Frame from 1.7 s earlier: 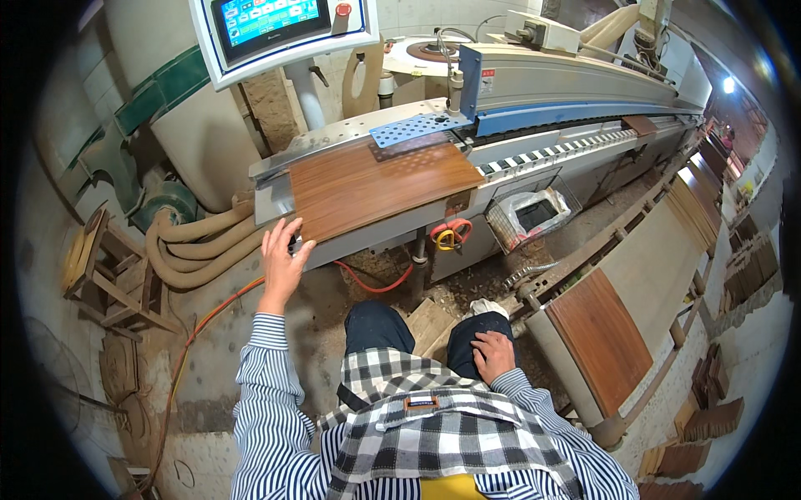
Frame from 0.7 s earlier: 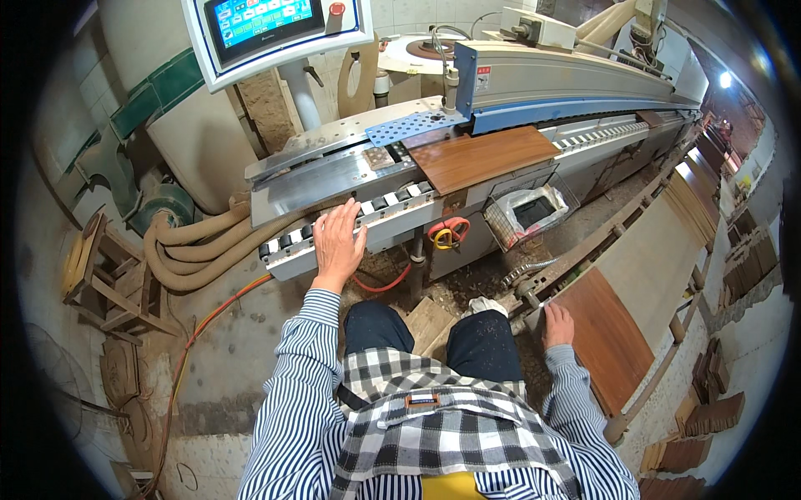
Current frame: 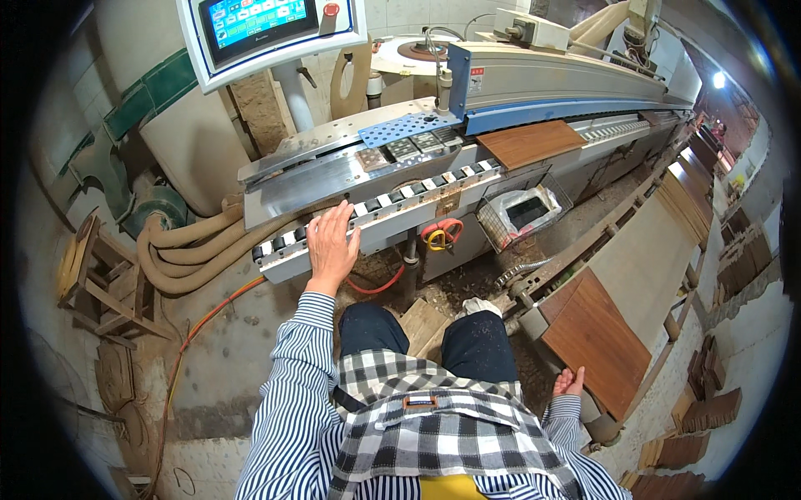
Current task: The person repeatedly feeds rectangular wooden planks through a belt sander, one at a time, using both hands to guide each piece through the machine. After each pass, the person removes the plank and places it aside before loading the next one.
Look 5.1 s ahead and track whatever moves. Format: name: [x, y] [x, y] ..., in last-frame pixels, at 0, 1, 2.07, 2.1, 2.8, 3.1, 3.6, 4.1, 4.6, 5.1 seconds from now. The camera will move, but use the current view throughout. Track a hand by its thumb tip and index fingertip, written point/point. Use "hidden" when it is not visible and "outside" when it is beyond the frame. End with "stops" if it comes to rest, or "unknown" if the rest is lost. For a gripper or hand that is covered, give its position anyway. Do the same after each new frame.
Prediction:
brown wooden plank: [596, 341] [537, 278] [348, 193] [346, 193] [353, 192] [354, 190] [377, 184] [425, 173] [626, 118] [626, 118]
brown wooden plank: [558, 300] [558, 300] [558, 300] [558, 300] [597, 332] [596, 332] [595, 332] [595, 333] [581, 303] [415, 228]
left hand: [356, 231]/[350, 206] [376, 277]/[364, 239] [304, 246]/[279, 226] [303, 247]/[278, 227] [294, 252]/[272, 229] [283, 256]/[270, 234] [312, 245]/[296, 223] [374, 220]/[363, 197] [346, 273]/[337, 246] [355, 309]/[333, 269]
right hand: [583, 366]/[571, 367] [559, 334]/[558, 326] [563, 347]/[560, 345] [567, 351]/[564, 348] [596, 351]/[592, 349] [596, 351]/[592, 350] [596, 352]/[591, 351] [595, 352]/[591, 349] [586, 349]/[583, 344] [450, 263]/[442, 260]

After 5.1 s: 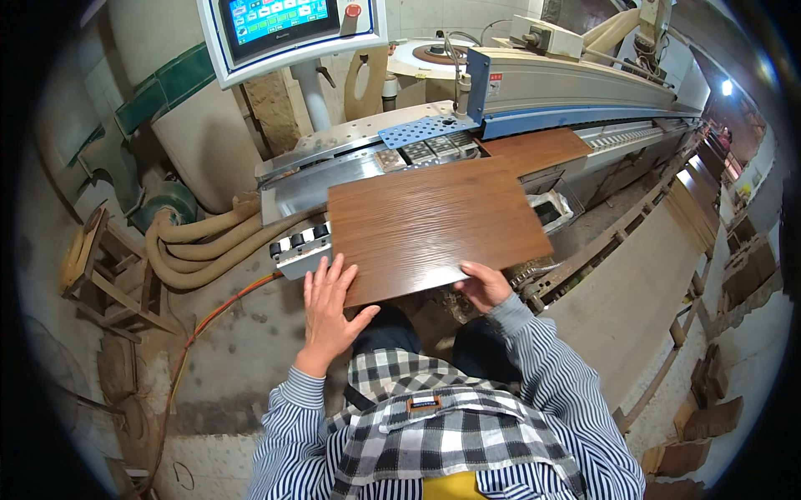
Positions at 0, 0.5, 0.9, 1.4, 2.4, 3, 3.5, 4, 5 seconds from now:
brown wooden plank: [433, 229] [378, 195] [380, 190] [405, 181] [406, 178] [395, 185] [421, 181] [582, 140] [582, 140]
left hand: [373, 307]/[353, 266] [323, 249]/[300, 224] [294, 243]/[278, 214] [270, 234]/[261, 211] [283, 247]/[268, 218] [294, 251]/[277, 218] [367, 228]/[343, 190] [340, 240]/[329, 210] [312, 247]/[298, 229]
right hand: [468, 265]/[460, 262] [483, 262]/[470, 251] [515, 346]/[511, 346] [498, 327]/[486, 338] [493, 328]/[497, 326] stops

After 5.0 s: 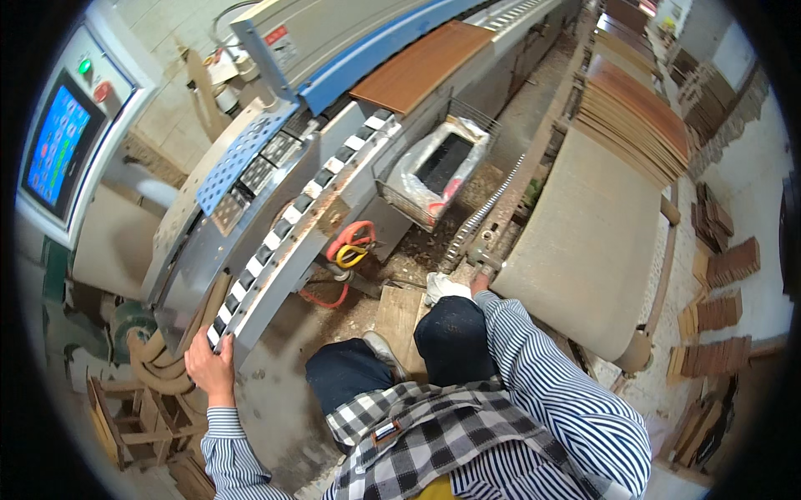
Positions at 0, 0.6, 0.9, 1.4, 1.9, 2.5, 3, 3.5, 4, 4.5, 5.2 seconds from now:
brown wooden plank: [637, 100] [637, 100] [637, 100] [637, 100] [637, 100] [637, 100] [637, 100] [635, 245] [633, 252] [605, 248] [312, 304]
left hand: [226, 338]/[205, 330] [221, 335]/[201, 326] [219, 338]/[199, 330] [217, 334]/[197, 325] [215, 334]/[194, 325] [214, 332]/[194, 324] [220, 327]/[199, 320] [230, 314]/[209, 312] [232, 317]/[210, 315] [240, 315]/[218, 316] [313, 391]/[268, 359]
right hand: [469, 278]/[471, 273] [469, 280]/[468, 274] [468, 279]/[465, 274] [464, 283]/[464, 272] [467, 282]/[466, 272] [463, 277]/[463, 270] [466, 292]/[463, 287] [524, 219]/[532, 188] [590, 294]/[580, 297] [630, 295]/[618, 291] [405, 284]/[399, 280]

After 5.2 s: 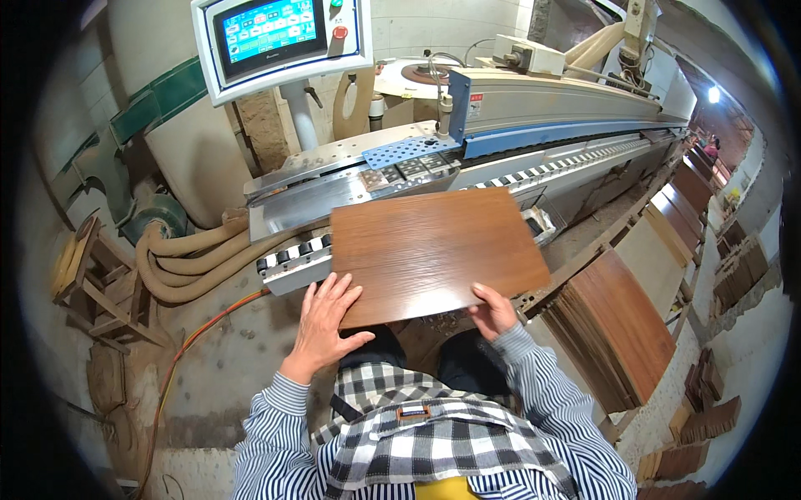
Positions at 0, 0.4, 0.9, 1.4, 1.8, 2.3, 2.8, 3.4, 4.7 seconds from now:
brown wooden plank: [436, 254] [361, 213] [375, 201] [417, 189] [611, 146] stops
brown wooden plank: [623, 319] [623, 319] [623, 319] [623, 319] [623, 319] [626, 323] [628, 320] [611, 329] [377, 230]
left hand: [369, 331]/[353, 285] [315, 274]/[294, 246] [305, 264]/[288, 241] [336, 250]/[321, 227] [357, 244]/[347, 223] stops
right hand: [477, 288]/[473, 285] [440, 263]/[429, 252] [467, 373]/[465, 363] [467, 369]/[464, 362] [500, 346]/[499, 334] [571, 300]/[577, 279] [569, 329]/[570, 315] [598, 348]/[586, 352] [431, 255]/[420, 252]

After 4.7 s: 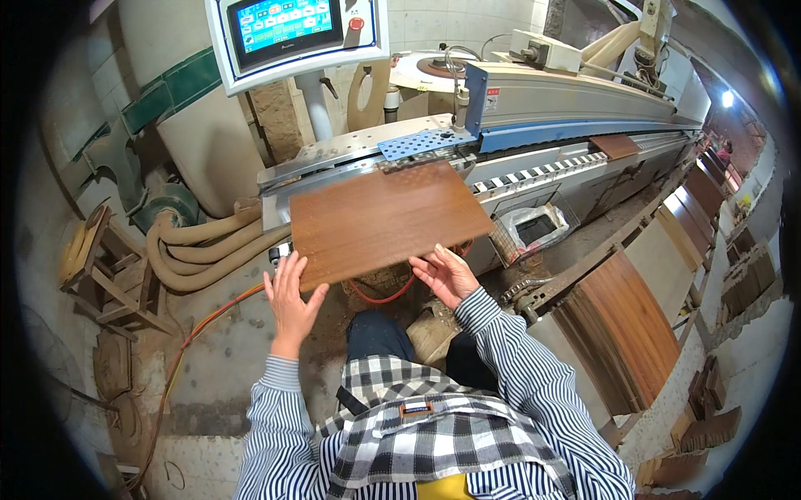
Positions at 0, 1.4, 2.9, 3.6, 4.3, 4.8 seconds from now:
brown wooden plank: [388, 222] [384, 196] [592, 150] stops
brown wooden plank: [631, 321] [631, 321] [634, 323] [631, 326] [604, 327] [440, 246]
left hand: [327, 287]/[305, 259] [302, 260]/[290, 239] [369, 237]/[360, 215] [369, 237]/[360, 216] [370, 242]/[359, 214] [372, 318]/[355, 278]
right hand: [442, 248]/[431, 245] [473, 368]/[472, 361] [581, 298]/[582, 278] [621, 347]/[611, 350] [605, 367]/[603, 363] [487, 278]/[481, 275]

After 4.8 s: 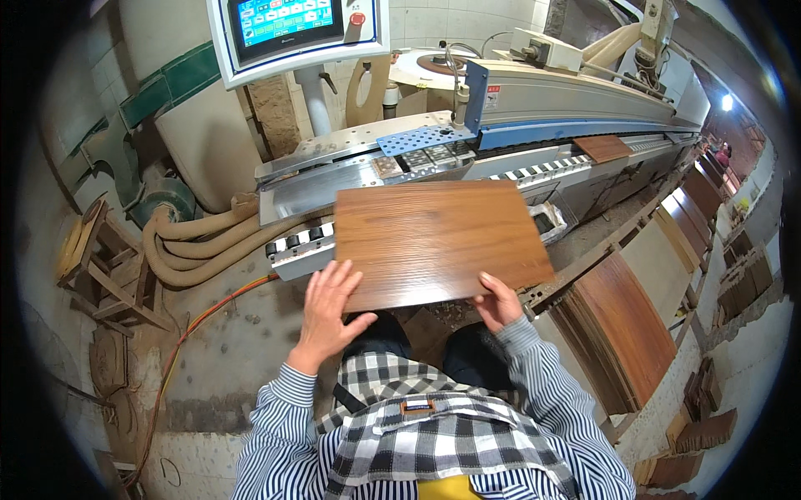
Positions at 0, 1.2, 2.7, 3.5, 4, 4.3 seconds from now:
brown wooden plank: [441, 242] [376, 194] [552, 156] stops
brown wooden plank: [626, 325] [626, 325] [629, 322] [629, 324] [608, 330] [602, 325]
left hand: [370, 314]/[354, 273] [311, 249]/[287, 221] [364, 232]/[355, 213] unknown
right hand: [486, 276]/[480, 272] [466, 363]/[466, 355] [579, 295]/[580, 275] [615, 340]/[601, 343] [612, 363]/[597, 361] [605, 365]/[602, 363]

